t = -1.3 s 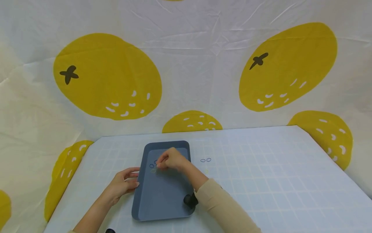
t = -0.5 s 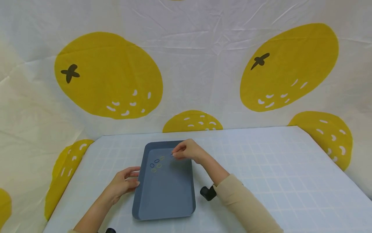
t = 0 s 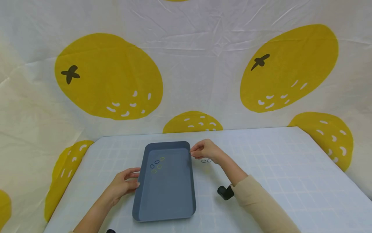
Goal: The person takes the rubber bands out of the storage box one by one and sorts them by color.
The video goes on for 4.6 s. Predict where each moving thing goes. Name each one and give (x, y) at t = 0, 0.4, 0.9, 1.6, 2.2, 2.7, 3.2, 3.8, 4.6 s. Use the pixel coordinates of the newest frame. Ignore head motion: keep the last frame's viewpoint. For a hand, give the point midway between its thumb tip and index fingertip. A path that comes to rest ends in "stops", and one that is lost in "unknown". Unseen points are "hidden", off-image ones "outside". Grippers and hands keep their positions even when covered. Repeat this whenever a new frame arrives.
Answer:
blue rubber band: (189, 155) (202, 157) (214, 160) stops
right hand: (191, 155) (204, 156) (215, 159) (216, 161) (214, 154) (204, 147) (190, 144) (178, 148) (167, 158)

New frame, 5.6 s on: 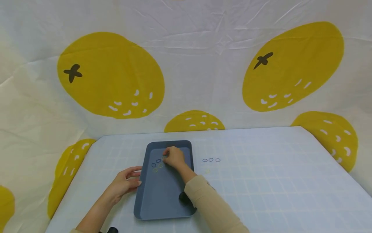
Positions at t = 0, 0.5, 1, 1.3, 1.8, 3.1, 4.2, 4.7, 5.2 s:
yellow rubber band: (163, 158) (163, 159) (166, 155) (172, 150) (192, 152) (214, 170) stops
right hand: (162, 159) (163, 162) (167, 154) (173, 150) (193, 153) (215, 172) (203, 158) (191, 154) (174, 158)

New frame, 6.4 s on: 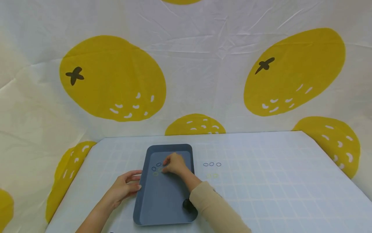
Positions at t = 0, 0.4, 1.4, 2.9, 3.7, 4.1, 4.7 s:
yellow rubber band: (160, 170) (161, 170) (162, 166) (188, 159) (202, 160) (208, 162) (218, 168)
right hand: (162, 170) (161, 171) (163, 168) (189, 159) (203, 160) (208, 162) (220, 168)

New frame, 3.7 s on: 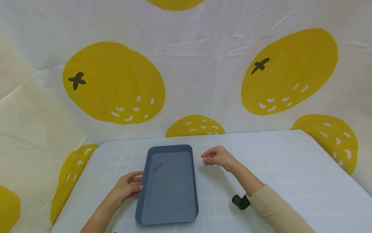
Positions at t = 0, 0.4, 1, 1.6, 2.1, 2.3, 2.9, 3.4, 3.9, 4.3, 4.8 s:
yellow rubber band: (202, 160) (207, 161) (218, 167) (223, 173) stops
right hand: (203, 160) (208, 161) (219, 167) (223, 174) (224, 174) (225, 168) (202, 151) (179, 152) (164, 160) (159, 165) (158, 166)

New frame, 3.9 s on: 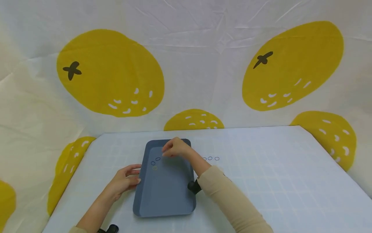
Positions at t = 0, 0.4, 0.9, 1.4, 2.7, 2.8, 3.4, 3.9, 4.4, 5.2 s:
blue rubber band: (158, 159) (158, 159) (157, 159) (158, 161) (178, 149) (182, 147) (204, 144) (215, 149) (220, 152) (224, 159)
right hand: (162, 155) (157, 159) (156, 160) (157, 163) (179, 150) (182, 148) (206, 145) (217, 149) (222, 152) (224, 159)

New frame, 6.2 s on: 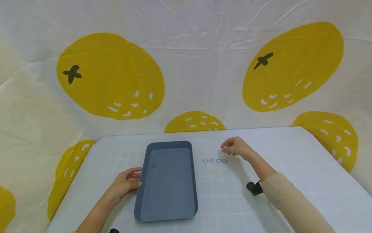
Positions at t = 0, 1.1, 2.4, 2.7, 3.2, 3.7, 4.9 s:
right hand: (222, 150) (186, 143) (156, 164) (153, 166) (154, 168) (155, 166) (158, 160)

